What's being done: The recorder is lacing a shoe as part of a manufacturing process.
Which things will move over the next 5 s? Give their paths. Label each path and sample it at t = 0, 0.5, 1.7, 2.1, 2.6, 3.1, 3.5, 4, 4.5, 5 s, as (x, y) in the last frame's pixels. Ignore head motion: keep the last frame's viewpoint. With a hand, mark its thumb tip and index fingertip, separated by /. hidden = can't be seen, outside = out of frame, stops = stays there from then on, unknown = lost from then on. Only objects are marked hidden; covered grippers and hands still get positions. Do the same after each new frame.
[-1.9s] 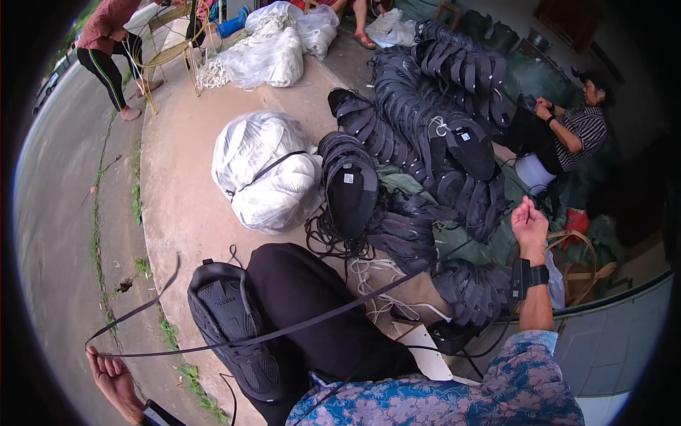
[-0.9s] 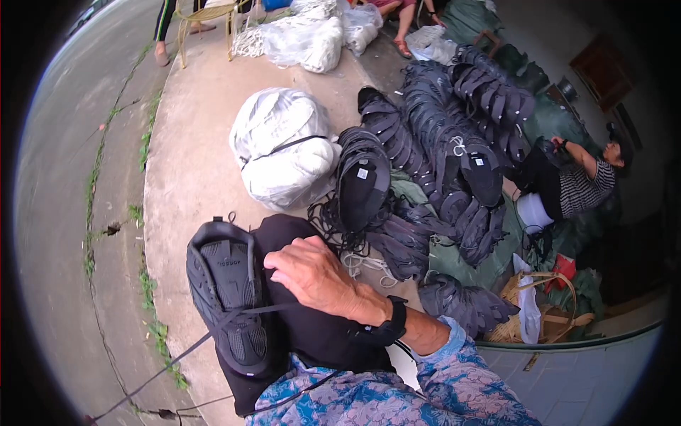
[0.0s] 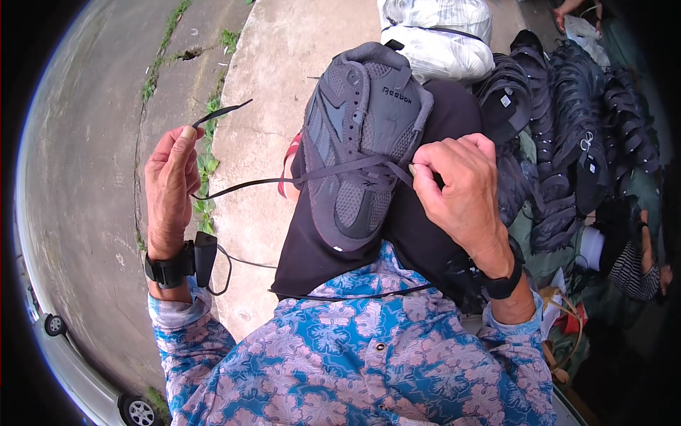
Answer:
left hand: (185, 128)/(199, 130) (229, 122)/(240, 127) (248, 127)/(260, 132) (290, 138)/(301, 144) (316, 166)/(325, 160) (332, 145)/(332, 153) (331, 143)/(326, 154) (339, 144)/(330, 152) (332, 144)/(332, 158) (329, 142)/(327, 159)
right hand: (421, 165)/(426, 167) (423, 167)/(429, 171) (410, 157)/(421, 149) (409, 160)/(409, 144) (378, 146)/(373, 145) (383, 135)/(380, 114) (381, 134)/(374, 115) (349, 153)/(336, 132) (355, 139)/(354, 133) (348, 147)/(344, 136)

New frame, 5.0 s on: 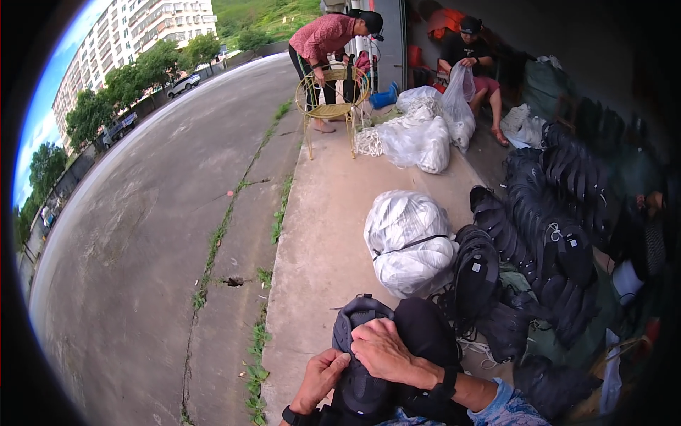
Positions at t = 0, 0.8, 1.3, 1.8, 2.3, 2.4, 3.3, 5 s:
dark gray Reebok sneaker: (362, 357) (368, 350) (359, 346) (363, 355) (369, 368) (368, 372) (368, 366) (361, 364)
dark flat shoelace: (359, 367) (376, 355) (383, 360) (385, 356) (376, 348) (378, 361) stops
left hand: (347, 356)/(348, 365) (359, 345)/(358, 345) (380, 358)/(379, 360) (383, 355)/(378, 355) (371, 346)/(371, 341) (368, 347)/(368, 338) (366, 316)/(370, 322) (362, 369)/(357, 354)
right hand: (359, 356)/(356, 351) (409, 325)/(409, 321) (389, 367)/(392, 364) (392, 359)/(383, 343) (376, 349)/(379, 341) (383, 343)/(385, 338) (388, 308)/(375, 313) (463, 254)/(457, 244)

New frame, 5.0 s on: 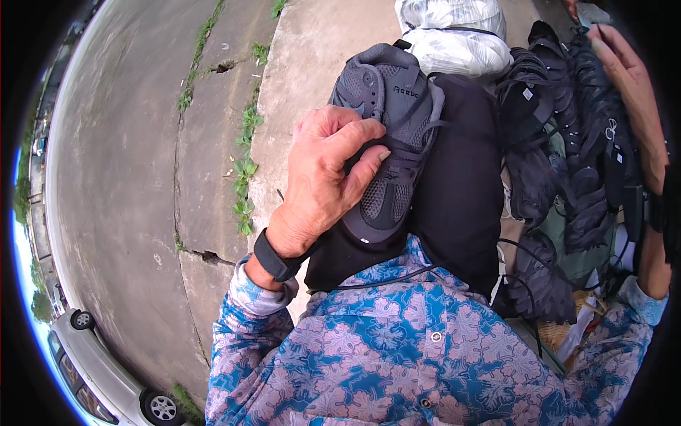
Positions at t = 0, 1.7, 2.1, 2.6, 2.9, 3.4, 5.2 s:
dark gray Reebok sneaker: (385, 144) (395, 137) (397, 136) (420, 138) (419, 139) (412, 142) (393, 138)
dark flat shoelace: (402, 152) (395, 156) (403, 141) (410, 142) (409, 142) (434, 152) (369, 146)
left hand: (380, 157)/(378, 130) (374, 138)/(374, 130) (387, 110)/(386, 107) (430, 73)/(426, 81) (423, 75)/(418, 82) (437, 141)/(439, 129) (79, 226)/(82, 221)
right hand: (560, 50)/(551, 34) (423, 116)/(430, 106) (440, 120)/(451, 110) (448, 120)/(450, 107) (452, 126)/(454, 123) (457, 156)/(462, 155) (455, 133)/(460, 127)

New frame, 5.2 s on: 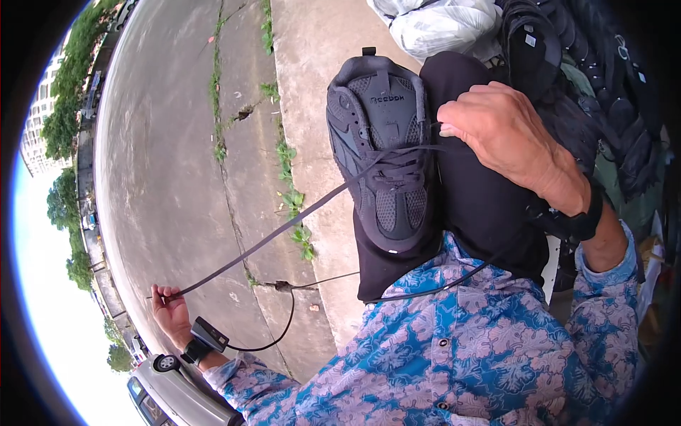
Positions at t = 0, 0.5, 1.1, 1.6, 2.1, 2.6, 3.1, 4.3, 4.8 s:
dark flat shoelace: (383, 158) (390, 160) (395, 161) (399, 160) (389, 167) (397, 162) (397, 151) (409, 152) (418, 141)
left hand: (150, 287)/(152, 282) (242, 173)/(263, 175) (348, 154)/(356, 174) (364, 139)/(357, 154) (356, 148)/(365, 175) (363, 142)/(370, 175) (341, 138)/(335, 146) (368, 132)/(362, 124) (405, 118)/(401, 98)
right hand: (452, 121)/(455, 113) (448, 137)/(456, 137) (441, 144)/(451, 138) (439, 141)/(451, 133) (375, 130)/(376, 130) (392, 124)/(395, 124) (452, 61)/(450, 56) (437, 113)/(435, 99) (407, 65)/(404, 66)

